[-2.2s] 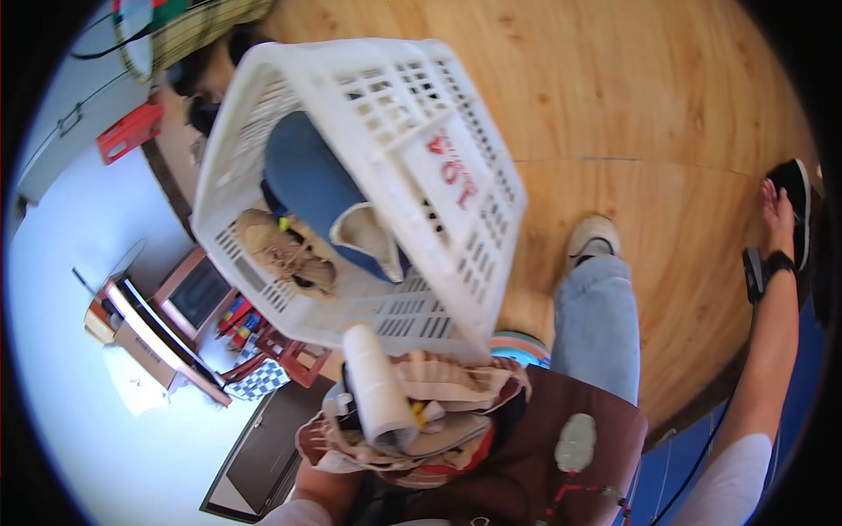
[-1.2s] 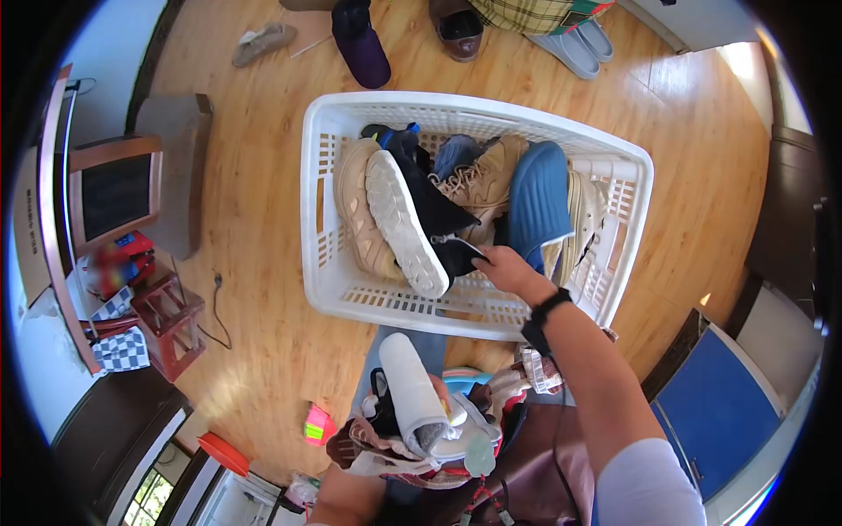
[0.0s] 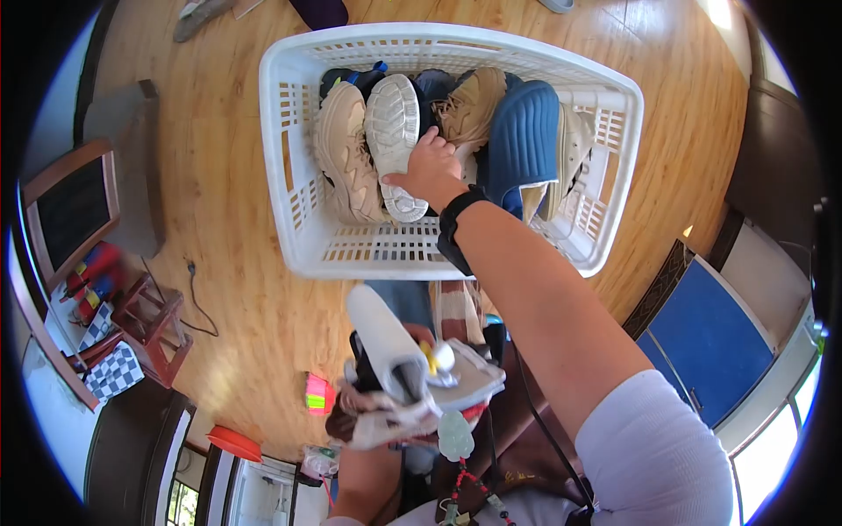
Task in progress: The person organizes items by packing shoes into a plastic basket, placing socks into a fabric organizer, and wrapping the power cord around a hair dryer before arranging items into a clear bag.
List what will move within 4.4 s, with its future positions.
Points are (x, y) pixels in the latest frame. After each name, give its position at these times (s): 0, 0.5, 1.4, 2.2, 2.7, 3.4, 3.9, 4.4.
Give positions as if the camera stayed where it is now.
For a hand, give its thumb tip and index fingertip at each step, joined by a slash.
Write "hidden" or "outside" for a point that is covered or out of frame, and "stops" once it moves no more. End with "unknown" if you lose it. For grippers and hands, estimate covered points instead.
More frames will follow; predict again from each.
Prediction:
white plastic basket: (447, 155) (447, 155) (447, 155) (447, 155) (460, 126) (484, 136) (502, 142) (484, 143)
black sneaker with white sole: (399, 147) (422, 150) stops
striped beige and red fabric bag: (392, 418) (437, 424) (784, 324) hidden hidden hidden hidden hidden
bundle of folded gray cloth and black gloves: (392, 348) (406, 444) hidden hidden hidden hidden hidden hidden
left hand: (384, 373)/(401, 368) (400, 456)/(444, 400) unknown
right hand: (389, 182)/(441, 131) (516, 383)/(498, 340) unknown

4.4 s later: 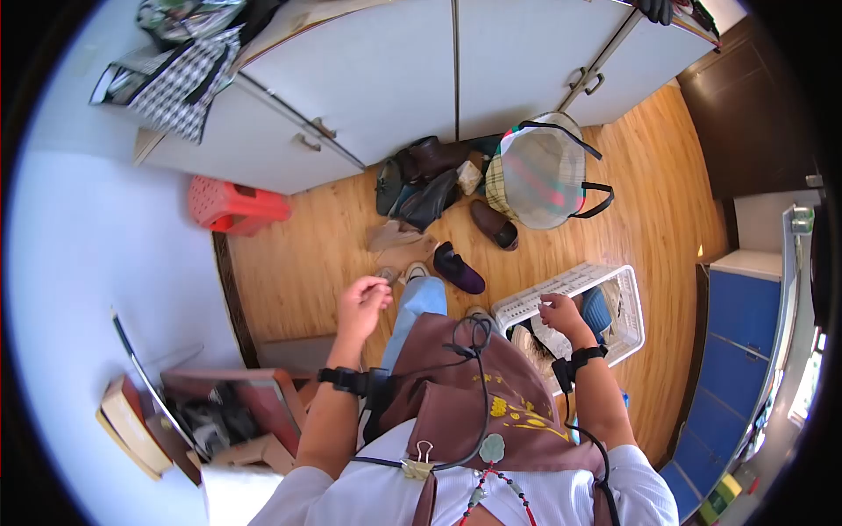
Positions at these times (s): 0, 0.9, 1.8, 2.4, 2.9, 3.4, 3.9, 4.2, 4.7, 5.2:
black leather shoe: (429, 201) (418, 210) (455, 221) (452, 223) (468, 237) (560, 322) (588, 337) (583, 330) (575, 325) (575, 325)
purple slipper boot with black cuff: (459, 268) (459, 268) (459, 268) (448, 262) (441, 266) (471, 257) (538, 319) (570, 332) (656, 343) (625, 313)
left hand: (382, 285)/(384, 281) (419, 253)/(392, 237) (441, 262)/(440, 257) (439, 269)/(436, 262) (435, 263)/(428, 258) (454, 260)/(438, 253) (511, 317)/(501, 308) (543, 312)/(535, 310) (635, 318)/(638, 314) (617, 291)/(615, 287)
right hand: (540, 306)/(541, 299) (415, 218)/(418, 227) (493, 245)/(494, 244) (469, 242)/(473, 225) (469, 262)/(473, 257) (549, 346)/(540, 348) (576, 323)/(565, 311) (571, 316)/(569, 311) (532, 356)/(529, 351) (527, 362)/(526, 360)

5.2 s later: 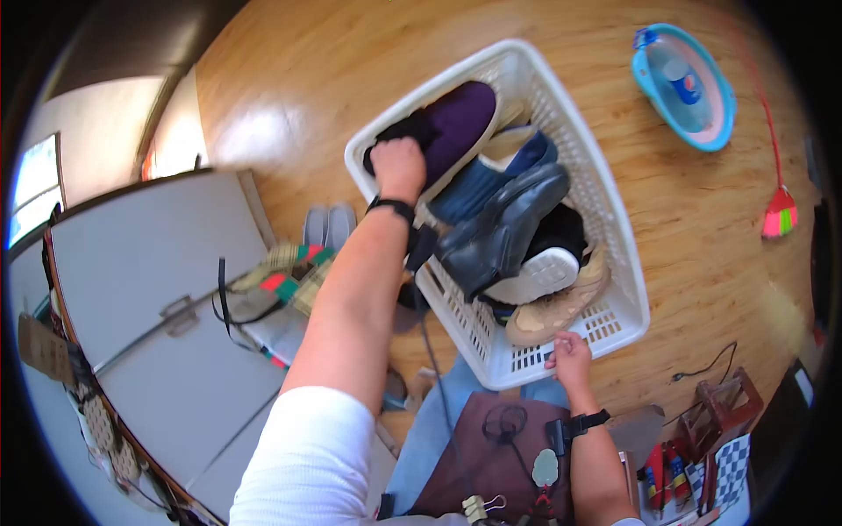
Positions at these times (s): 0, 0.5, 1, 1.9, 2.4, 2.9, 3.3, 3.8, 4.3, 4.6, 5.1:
white plastic basket: (500, 217) (506, 222) (513, 253) (515, 221) (514, 221) (510, 219) (499, 235) stops
black sneaker with white sole: (542, 260) (542, 260) (542, 260) (542, 260) (542, 260) (542, 260) (542, 260) (542, 260) (542, 260) (541, 287) (528, 286)
black leather shoe: (500, 230) (500, 230) (500, 230) (500, 230) (505, 217) (506, 224) (483, 244) (481, 224) stops
purple slipper boot with black cuff: (441, 134) (410, 150) stops
brown leather loafer: (409, 306) (409, 306) (418, 312) (608, 251) (599, 256) (598, 247) (569, 235) (580, 244) (578, 239) stops
left hand: (410, 150)/(407, 153) (372, 287)/(370, 277) (419, 312)/(415, 318) (601, 225)/(605, 238) (570, 223)/(562, 202) (555, 201)/(563, 192) (528, 186)/(543, 164) (559, 218)/(560, 180) (552, 208)/(551, 178) (555, 245)/(537, 212) (550, 256)/(550, 245)
right hand: (557, 341)/(555, 337) (555, 343)/(554, 339) (556, 344)/(556, 341) (608, 313)/(630, 283) (612, 315)/(629, 298) (614, 301)/(618, 296) (595, 289)/(609, 275) (597, 293)/(613, 280) (594, 285)/(605, 271) (599, 297)/(609, 300) (602, 290)/(616, 287)

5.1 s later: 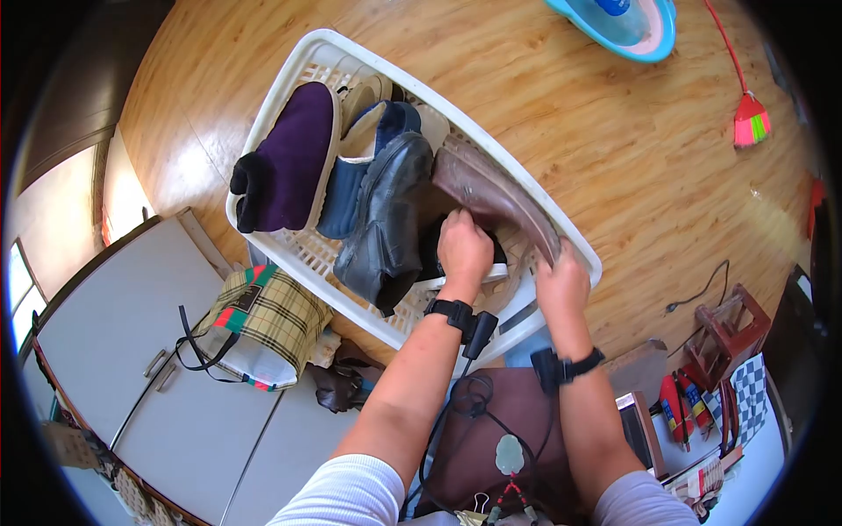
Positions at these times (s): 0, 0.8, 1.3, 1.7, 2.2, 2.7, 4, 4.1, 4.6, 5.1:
white plastic basket: (410, 208) (410, 205) (415, 205) (407, 204) (423, 199) (425, 187) (364, 234) (364, 234) (397, 212) (390, 216)
black sneaker with white sole: (467, 256) (475, 229) (478, 228) (460, 248) stops
brown leather loafer: (495, 197) (466, 154) (472, 158) (478, 165) (473, 166) (487, 178) (487, 178) (487, 178) hidden hidden
brown leather loafer: hidden hidden hidden hidden (361, 366) (361, 366) (390, 361) (419, 328) (443, 173) (415, 152)
left hand: (472, 224)/(470, 210) (462, 174)/(460, 175) (465, 175)/(461, 174) (455, 139)/(446, 150) (445, 235)/(438, 221) (376, 387)/(376, 381) (342, 434)/(346, 448) (360, 398)/(368, 414) (429, 332)/(434, 316) (423, 344)/(423, 330)
right hand: (541, 250)/(561, 241) (516, 221)/(533, 206) (517, 220)/(532, 212) (514, 214)/(530, 210) (523, 241)/(539, 223) (473, 331)/(477, 323) (383, 441)/(383, 361) (405, 414)/(420, 327) (458, 223)/(474, 167) (439, 164)/(429, 130)

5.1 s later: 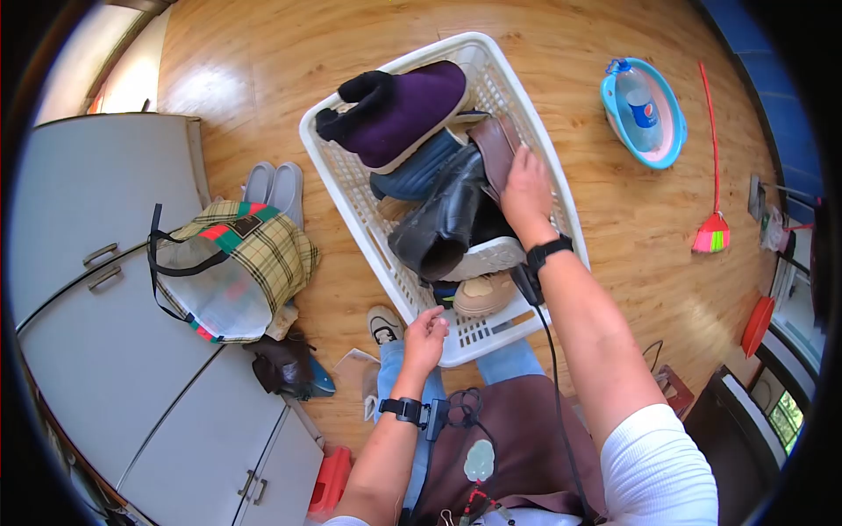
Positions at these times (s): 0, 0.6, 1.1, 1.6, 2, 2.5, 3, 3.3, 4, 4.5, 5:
white plastic basket: (445, 200) (436, 200) (431, 218) (451, 214) (448, 204) (457, 196) (457, 196) (457, 196) (451, 204) (447, 208) (444, 206)
brown leather loafer: (500, 158) (504, 159) (529, 188) stops
dark brown ankle boot: (282, 364) (282, 364) (282, 364) (281, 351) (284, 398) (372, 436) (506, 318) (562, 332) (502, 292) (464, 299) (493, 309)
dark brown ankle boot: hidden hidden (267, 373) (269, 337) (286, 419) (397, 380) (492, 276) (504, 282) hidden hidden hidden
left hand: (442, 319)/(440, 308) (413, 280)/(396, 253) (303, 381)/(302, 384) (301, 363)/(297, 368) (301, 414)/(301, 409) (380, 475)/(376, 445) (458, 296)/(445, 296) (484, 289)/(473, 296) (409, 315)/(410, 309) (400, 302)/(379, 282) (425, 280)/(419, 264)
right hand: (521, 173)/(527, 147) (511, 184)/(521, 152) (444, 323)/(431, 304) (453, 323)/(452, 300) (432, 335)/(434, 318) (428, 455)/(430, 375) (518, 357)/(534, 337) (569, 371)/(572, 354) (538, 325)/(549, 264) (494, 288)/(458, 255) (515, 311)/(494, 269)

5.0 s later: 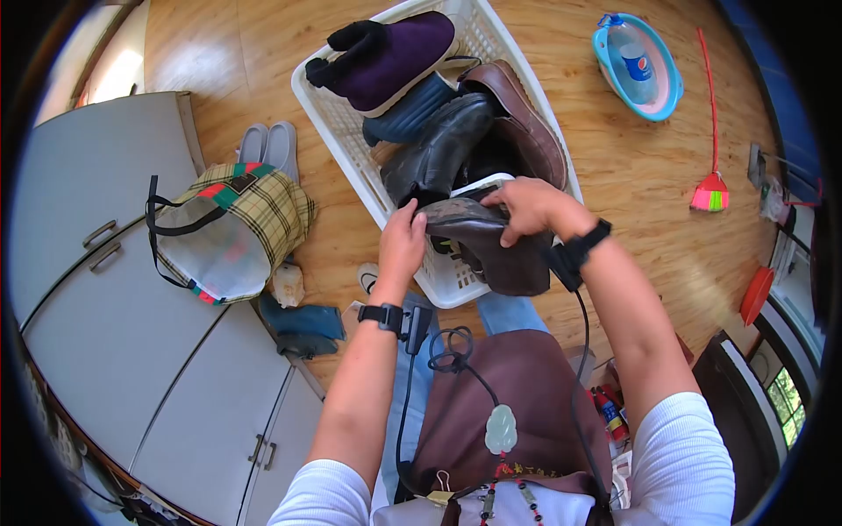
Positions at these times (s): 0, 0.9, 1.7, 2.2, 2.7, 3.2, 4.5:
white plastic basket: (437, 147) (448, 144) (464, 138) (454, 149) (449, 155) stops
dark brown ankle boot: (489, 243) (435, 265) (436, 232) (438, 250) stops
dark green shoe: (308, 345) (308, 345) (308, 345) (308, 345) (302, 343) (340, 372) (334, 364)
beige fleece-lined shoe: (374, 338) (374, 338) (374, 338) (374, 338) (374, 338) (368, 349) (491, 46)
left hand: (421, 216)/(414, 202) (415, 250)/(394, 217) (448, 273)/(430, 231) (325, 344)/(321, 343) (295, 337)/(291, 342) (342, 373)/(340, 375) (347, 384)/(344, 381)
right hand: (511, 243)/(489, 203) (469, 262)/(448, 272) (486, 279)/(488, 274) (432, 310)/(439, 310) (333, 316)/(334, 305) (374, 331)/(362, 327) (530, 117)/(564, 71)

